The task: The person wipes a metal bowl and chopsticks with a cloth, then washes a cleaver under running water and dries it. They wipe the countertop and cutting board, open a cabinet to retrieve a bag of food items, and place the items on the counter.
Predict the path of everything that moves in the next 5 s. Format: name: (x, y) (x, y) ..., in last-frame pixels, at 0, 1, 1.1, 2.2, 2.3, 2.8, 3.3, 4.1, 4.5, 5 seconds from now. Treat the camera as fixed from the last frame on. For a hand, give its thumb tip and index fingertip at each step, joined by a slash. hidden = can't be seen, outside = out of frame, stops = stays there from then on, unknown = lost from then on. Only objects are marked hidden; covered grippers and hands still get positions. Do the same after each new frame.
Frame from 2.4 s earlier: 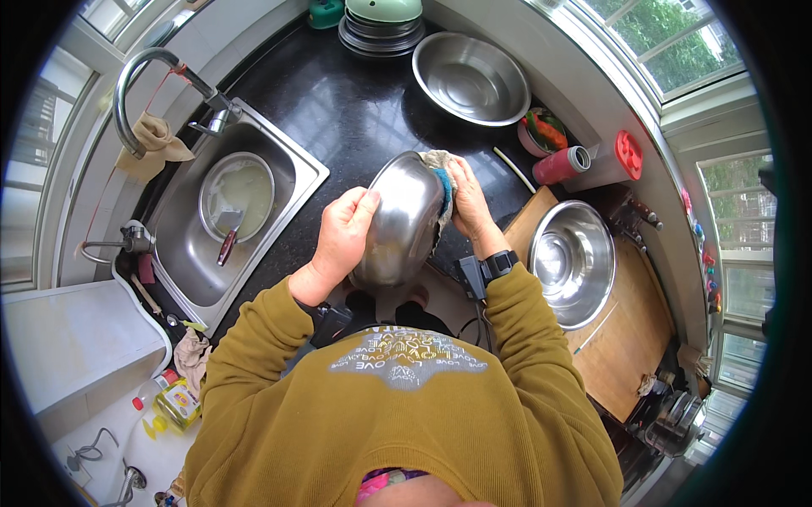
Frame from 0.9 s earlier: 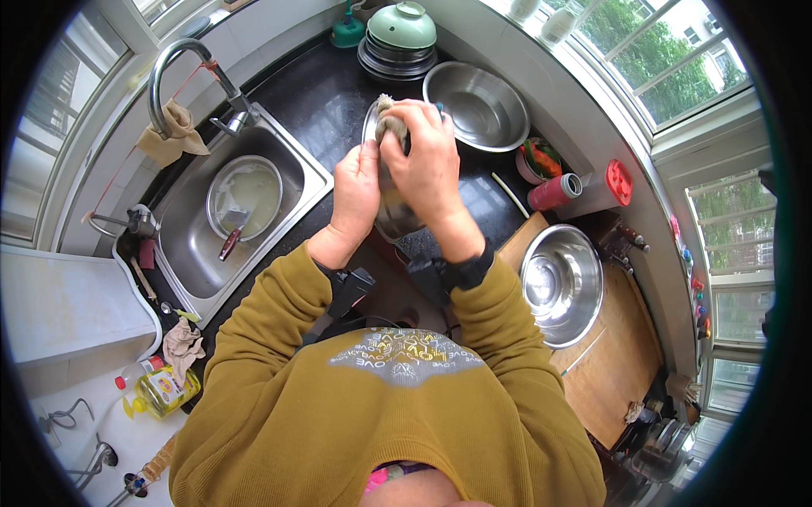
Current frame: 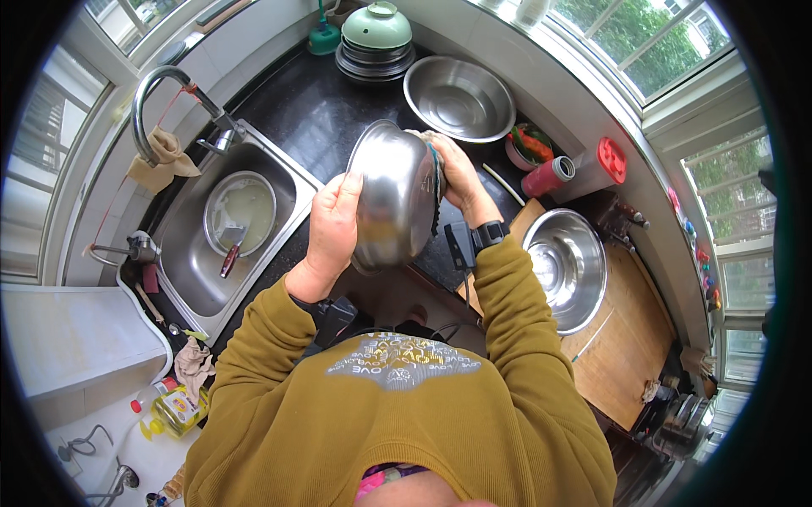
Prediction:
small steel bowl: (393, 196) (312, 141) (330, 197) (294, 196) (287, 187) (251, 208) (281, 161) (306, 148) (305, 152) (268, 173)
blue and beige cloth: (436, 175) (336, 162) (341, 169) (419, 230) (402, 213) (351, 125) (353, 184) (421, 205) (409, 198) (363, 132)
left hand: (353, 172)/(377, 186) (300, 166)/(322, 172) (313, 182)/(329, 189) (257, 198)/(275, 197) (250, 193)/(268, 189) (226, 219)/(239, 220) (264, 160)/(275, 166) (280, 132)/(289, 132) (275, 149)/(286, 155) (243, 190)/(245, 209)
right hand: (431, 137)/(420, 133) (334, 201)/(325, 170) (345, 169)/(341, 147) (406, 248)/(403, 224) (393, 228)/(390, 205) (337, 127)/(343, 114) (356, 208)/(352, 183) (419, 234)/(417, 215) (387, 235)/(387, 208) (343, 160)/(347, 136)

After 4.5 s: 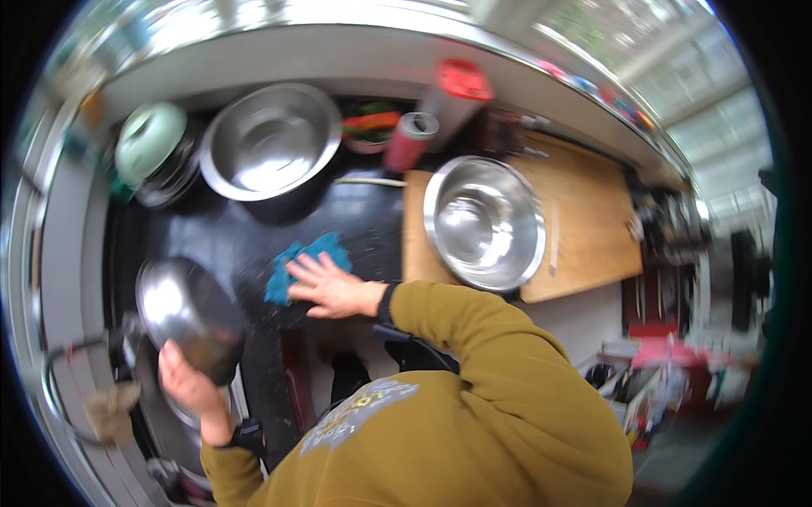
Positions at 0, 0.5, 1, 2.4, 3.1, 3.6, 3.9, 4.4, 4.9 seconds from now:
small steel bowl: (190, 317) (178, 368) (178, 381) (181, 266) (171, 279) stops
blue and beige cloth: (304, 267) (218, 240) (164, 254) (287, 286) stops
cleaver with red-brown handle: (214, 422) (214, 422) (214, 422) (214, 422) (214, 422) (214, 406) (217, 400) (198, 397) (189, 408)
left hand: (168, 347)/(180, 340) (180, 399)/(197, 411) (189, 408)/(194, 400) (224, 272)/(215, 272) (196, 356)/(191, 362) (237, 420)/(229, 426) (245, 414)/(235, 416) (223, 410)/(226, 412) (216, 422)/(225, 420)
right hand: (313, 314)/(294, 293) (226, 278)/(212, 252) (170, 286)/(160, 271) (313, 315)/(288, 303) (316, 299)/(291, 293) (316, 296)/(290, 289) (321, 293)/(294, 287) (318, 292)/(292, 289) (313, 297)/(288, 292)

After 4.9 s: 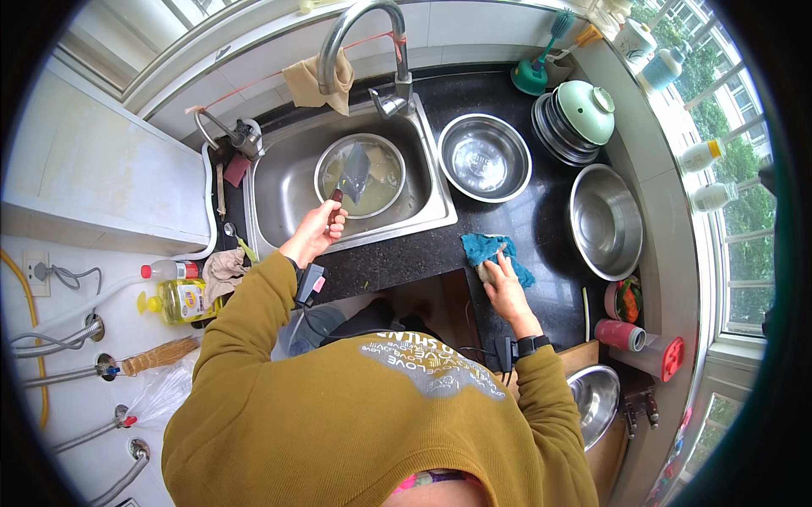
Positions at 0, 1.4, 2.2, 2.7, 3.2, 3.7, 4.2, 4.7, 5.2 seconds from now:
blue and beige cloth: (495, 259) (466, 219) stops
cleaver with red-brown handle: (351, 175) (354, 145) (356, 146) (362, 146) (360, 145) (359, 153) (356, 158) (350, 166) (323, 166)
chrome faucet lever: (386, 104) (393, 95) (390, 98) (390, 97) (363, 87) (374, 94) stops
left hand: (339, 204)/(343, 214) (349, 165)/(362, 173) (351, 162)/(366, 171) (359, 163)/(370, 171) (356, 163)/(369, 171) (357, 177)/(368, 185) (349, 184)/(360, 192) (335, 203)/(343, 211) (312, 212)/(318, 215)
right hand: (487, 286)/(487, 263) (378, 108)/(385, 109) (374, 111)/(380, 110) (374, 110)/(379, 111) (374, 102)/(365, 88) (392, 177)/(376, 164) (397, 186)/(378, 170) (395, 186)/(378, 175) (385, 204)/(367, 200)

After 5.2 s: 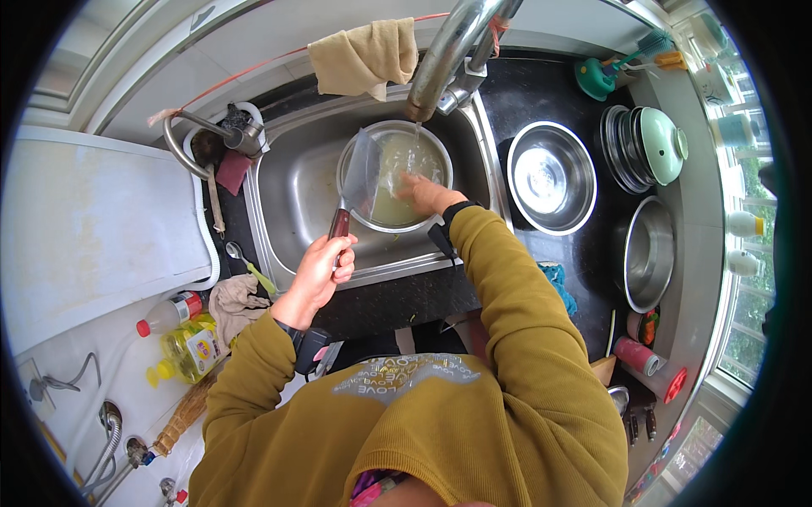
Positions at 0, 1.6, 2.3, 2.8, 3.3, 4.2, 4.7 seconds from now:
cleaver with red-brown handle: (359, 179) (404, 182) (403, 176) (390, 182) (393, 197) (400, 183) (396, 162)
small grey scrubbing rag: hidden hidden (398, 193) (386, 194) (419, 152) (421, 198) (420, 196)
left hand: (346, 239)/(354, 241) (383, 251)/(379, 235) (395, 248)/(390, 212) (387, 258)/(383, 223) (389, 263)/(381, 223) (363, 232)/(381, 197) (344, 219)/(366, 183)
right hand: (416, 202)/(394, 194) (424, 165)/(417, 162) (389, 216)/(380, 195) (375, 226)/(373, 194) (402, 166)/(409, 148) (425, 202)/(425, 194) (448, 183)/(449, 173)

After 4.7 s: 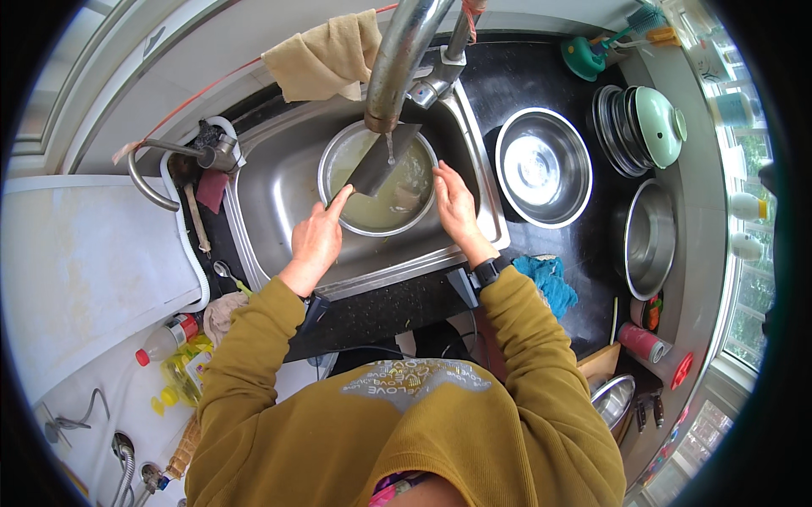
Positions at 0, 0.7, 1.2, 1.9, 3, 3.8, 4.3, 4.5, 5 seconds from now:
cleaver with red-brown handle: (378, 162) (365, 197) (356, 198) (374, 173) (385, 161) (395, 155) (397, 150) (395, 148) (395, 166)
small grey scrubbing rag: (406, 196) hidden hidden (371, 210) (411, 202) (394, 173) (381, 161) (380, 165) (412, 168)
left hand: (330, 226)/(348, 187) (315, 228)/(330, 196) (295, 226)/(312, 200) (311, 198)/(333, 171) (369, 215)/(369, 211) (387, 207)/(384, 206) (386, 218)/(385, 213) (385, 223)/(384, 216) (359, 215)/(366, 182)
right hand: (435, 180)/(435, 169) (386, 185)/(388, 166) (406, 209)/(406, 207) (371, 212)/(381, 205) (422, 195)/(427, 201) (388, 186)/(390, 177) (378, 165)/(382, 158) (380, 171)/(383, 164) (425, 160)/(422, 159)

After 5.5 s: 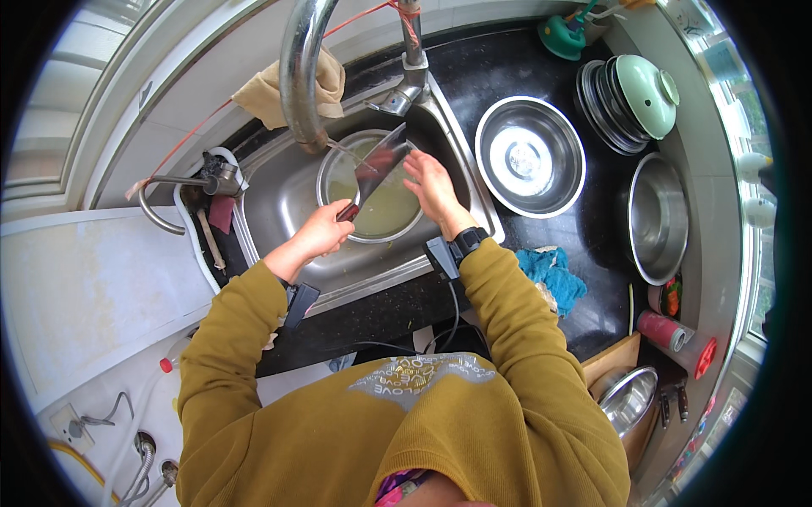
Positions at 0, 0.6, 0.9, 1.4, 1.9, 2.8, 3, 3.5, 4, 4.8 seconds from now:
cleaver with red-brown handle: (379, 166) (364, 190) (370, 196) (378, 194) (379, 181) (374, 177) (377, 185) (352, 199) (331, 200) (325, 215)
chrome faucet lever: (392, 101) (392, 101) (392, 101) (392, 101) (395, 95) (395, 86) (394, 84) (389, 91) (398, 99) (398, 99)
left hand: (351, 227)/(355, 204) (351, 247)/(352, 240) (362, 253)/(367, 243) (345, 255)/(348, 225) (333, 234)/(339, 202) (363, 229)/(371, 219) (365, 243)/(375, 233) (347, 264)/(353, 249) (315, 274)/(311, 245) (315, 286)/(308, 260)
right hand: (417, 159)/(410, 153) (403, 196)/(396, 185) (395, 204)/(378, 175) (416, 184)/(407, 167) (372, 115)/(384, 96) (372, 102)/(390, 102) (373, 99)/(390, 100) (385, 103)/(395, 96) (392, 215)/(379, 174) (433, 245)/(436, 221)

